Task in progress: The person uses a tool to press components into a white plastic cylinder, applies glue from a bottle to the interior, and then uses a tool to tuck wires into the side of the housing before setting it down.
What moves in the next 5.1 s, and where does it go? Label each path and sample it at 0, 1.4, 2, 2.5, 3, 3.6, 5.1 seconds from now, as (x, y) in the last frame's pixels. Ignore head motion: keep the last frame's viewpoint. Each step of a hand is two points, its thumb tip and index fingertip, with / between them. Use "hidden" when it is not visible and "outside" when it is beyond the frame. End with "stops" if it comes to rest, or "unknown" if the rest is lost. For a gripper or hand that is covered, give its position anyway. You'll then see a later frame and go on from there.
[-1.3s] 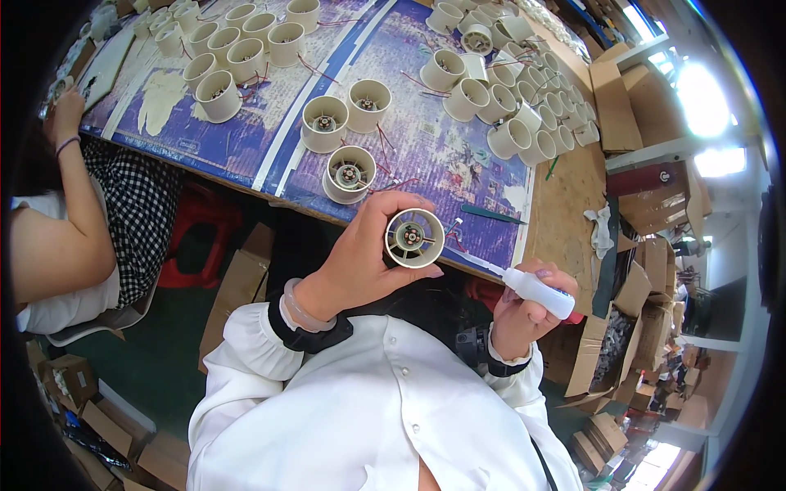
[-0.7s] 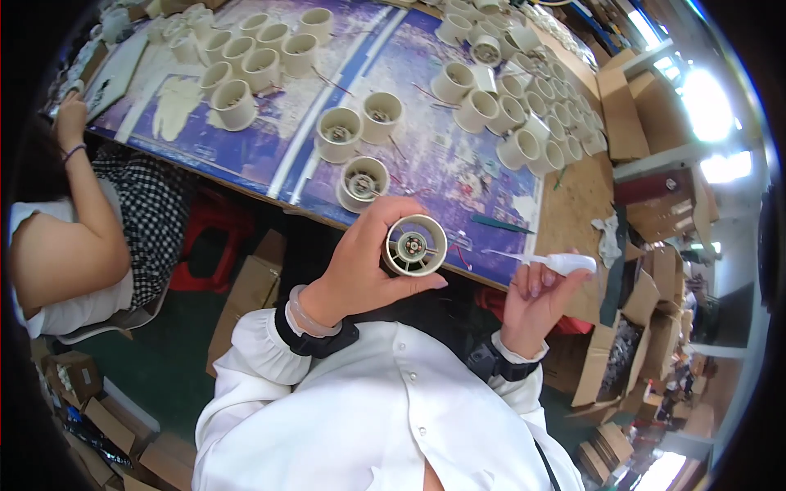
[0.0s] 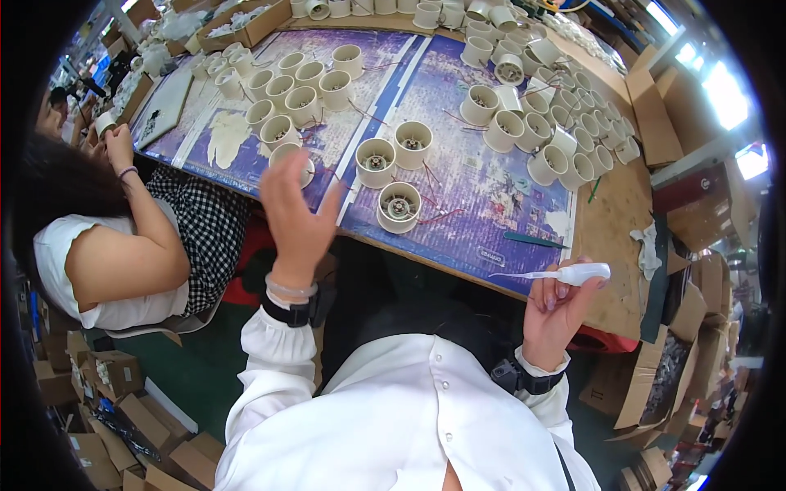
white glue bottle with long nozzle: (577, 274) (552, 263) (554, 273) (555, 273) (555, 282) (556, 264) (545, 245)
white cylindrical motor housing with wires: (399, 206) (424, 233) (436, 247) (435, 247) (435, 248) (431, 245) (305, 175)
white cylindrical motor housing with wires: (375, 162) (375, 162) (375, 162) (375, 162) (375, 162) (375, 162) (420, 205)
left hand: (337, 187)/(308, 154) (443, 276)/(420, 206) (454, 289)/(428, 219) (454, 287)/(429, 221) (454, 287)/(431, 222) (450, 284)/(425, 219) (433, 235)/(412, 173)
right hand: (605, 279)/(581, 260) (568, 269)/(550, 248) (565, 290)/(554, 256) (567, 290)/(557, 256) (560, 303)/(559, 263) (572, 276)/(558, 248) (574, 249)/(546, 232)

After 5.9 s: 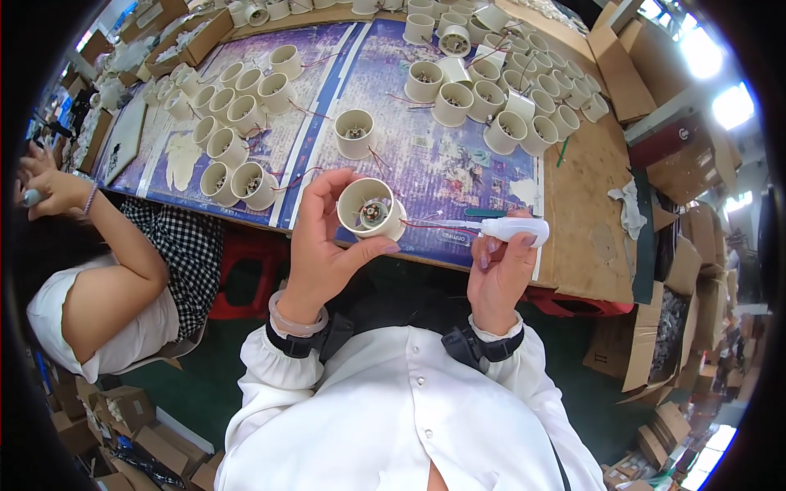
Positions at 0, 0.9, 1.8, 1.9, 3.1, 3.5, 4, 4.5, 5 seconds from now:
white glue bottle with long nozzle: (513, 230) hidden (513, 247) (510, 245) (534, 224) (527, 223) (527, 232) stops
white cylindrical motor housing with wires: hidden (384, 219) (383, 219) (382, 219) (276, 144) stops
white cylindrical motor housing with wires: (355, 133) (355, 133) (355, 133) (355, 133) (355, 133) (398, 192) (391, 206) (391, 208) (403, 217)

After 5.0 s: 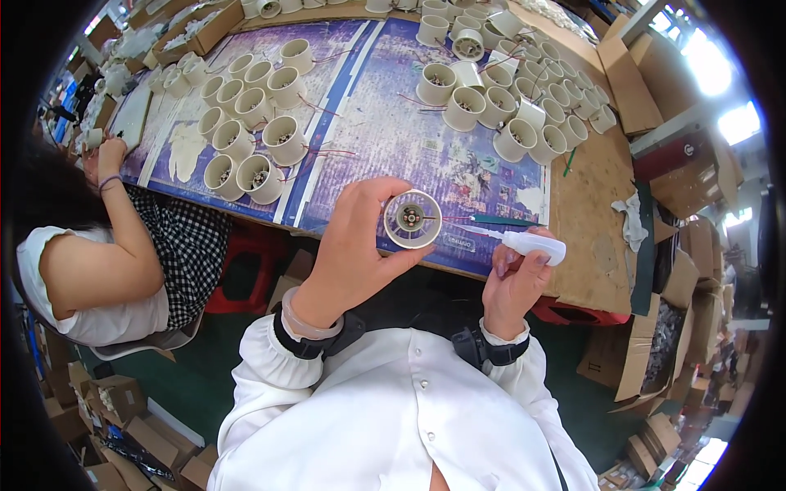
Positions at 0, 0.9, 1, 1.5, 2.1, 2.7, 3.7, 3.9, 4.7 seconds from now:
white glue bottle with long nozzle: (533, 245) (530, 255) (528, 256) (536, 246) (557, 244) (601, 241) (586, 237) stops
white cylindrical motor housing with wires: (413, 220) (406, 216) (405, 215) (401, 213) (318, 190) (303, 143) stops
right hand: (546, 251)/(533, 229) (532, 269)/(532, 238) (531, 269)/(532, 239) (548, 254)/(536, 230) (575, 243)/(554, 245) (593, 245)/(596, 230) (567, 231)/(577, 222) stops

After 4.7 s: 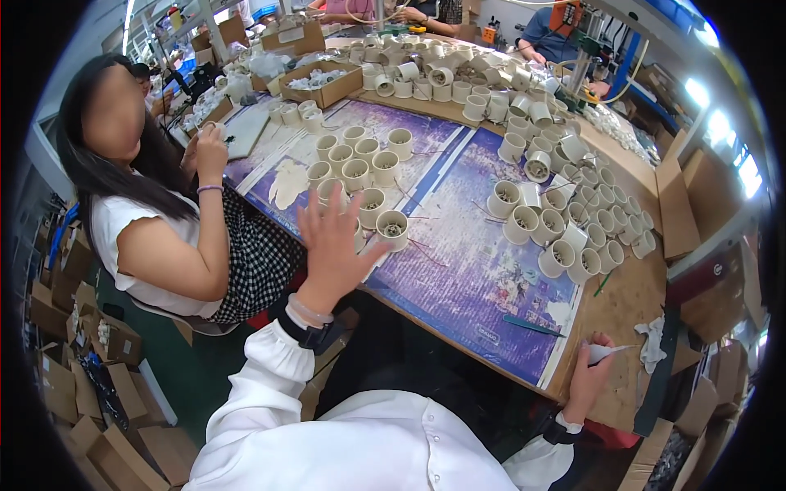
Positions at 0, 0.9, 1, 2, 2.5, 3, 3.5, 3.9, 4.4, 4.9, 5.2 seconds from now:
white cylindrical motor housing with wires: hidden (350, 207) (347, 208) hidden hidden (337, 184) stops
white cylindrical motor housing with wires: (392, 230) (392, 230) (392, 230) (409, 161) (404, 167) (399, 172) stops
white cylindrical motor housing with wires: (575, 238) (575, 238) (575, 238) (575, 238) (575, 238) (575, 238) (575, 238) (573, 236) (572, 233) (562, 279) (536, 305)
white cylindrical motor housing with wires: (529, 195) (529, 195) (529, 195) (529, 195) (529, 195) (524, 190) (511, 184) (526, 193) stops
white cylindrical motor housing with wires: (332, 194) (330, 186) (327, 180) hidden hidden (325, 163) stops
left hand: (385, 239)/(360, 195) (367, 223)/(347, 184) (363, 212)/(340, 176) (425, 170)/(416, 140) (410, 176)/(415, 149) (529, 202)/(538, 178) (512, 174)/(496, 169) (569, 238)/(571, 212) (558, 247)/(567, 220) (538, 306)/(562, 219) (519, 330)/(545, 251)
right hand: (586, 345)/(600, 337) (587, 344)/(599, 336) (588, 343)/(599, 336) (585, 346)/(596, 339) (583, 345)/(596, 337) (596, 354)/(615, 346) (602, 357)/(616, 348) (603, 357)/(617, 351) (606, 357)/(617, 348) (554, 388)/(586, 373) (514, 321)/(555, 288)

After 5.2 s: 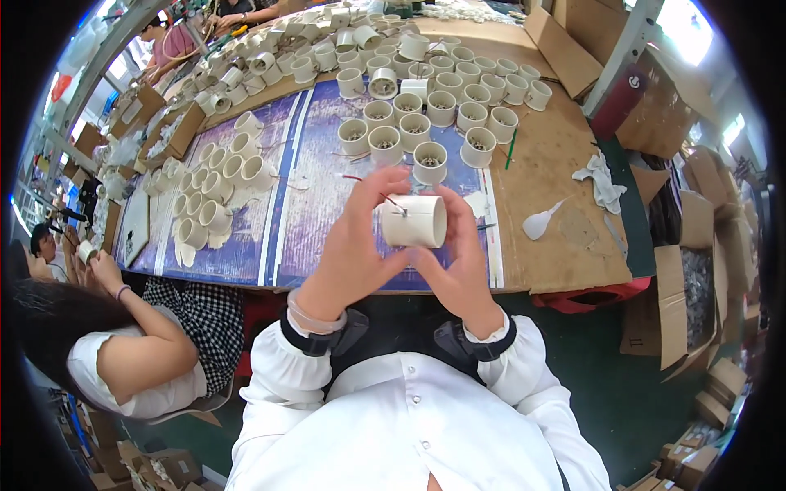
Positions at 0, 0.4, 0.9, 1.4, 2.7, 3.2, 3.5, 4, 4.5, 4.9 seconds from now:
white cylindrical motor housing with wires: (414, 221) (413, 228) (403, 249) (392, 248) (390, 248) (373, 232) (364, 233) (361, 248) (357, 257) (356, 260)
left hand: (424, 252)/(389, 165) (385, 261)/(379, 183) (405, 272)/(397, 209) (401, 279)/(384, 222) (378, 249)/(384, 217) (369, 249)/(368, 203) (367, 253)/(364, 204) (375, 271)/(355, 215) (377, 271)/(359, 239) (374, 275)/(364, 257)
right hand: (411, 247)/(438, 190) (452, 211)/(414, 196) (440, 229)/(404, 222) (421, 228)/(416, 211) (413, 222)/(419, 209) (397, 249)/(395, 238) (395, 251)/(385, 240) (409, 248)/(405, 230) (407, 268)/(401, 249) (397, 271)/(397, 262)

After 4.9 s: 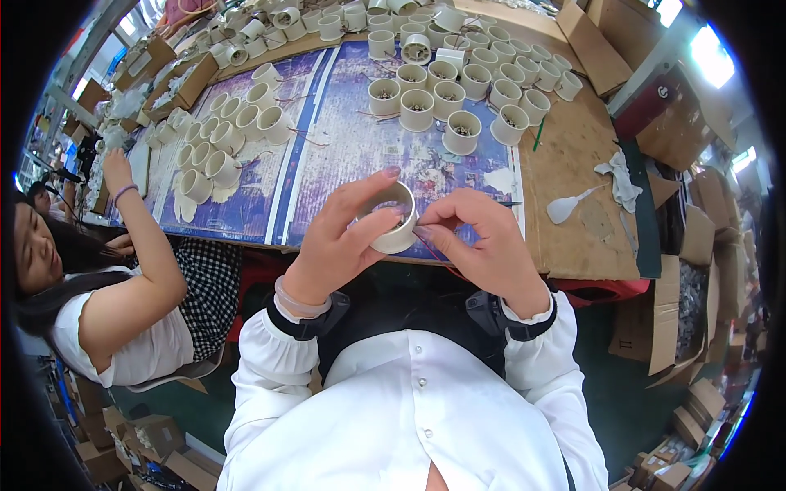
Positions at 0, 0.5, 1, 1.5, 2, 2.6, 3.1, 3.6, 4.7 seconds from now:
white cylindrical motor housing with wires: (388, 217) (389, 216) (385, 208) (406, 214) (397, 218) (372, 208) (368, 211) (368, 209) (370, 198)
left hand: (400, 238)/(398, 215) (408, 242)/(392, 203) (400, 225)/(393, 201) (414, 240)/(394, 178) (416, 240)/(387, 186) (392, 235)/(377, 177) (394, 231)/(373, 179) (390, 232)/(373, 179) (393, 217)/(374, 175)
right hand: (430, 234)/(431, 224) (426, 240)/(426, 234) (404, 245)/(415, 228) (426, 233)/(427, 223) (422, 227)/(427, 218) (414, 239)/(416, 231) (412, 234)/(415, 223) (411, 237)/(412, 234) (433, 247)/(430, 228)

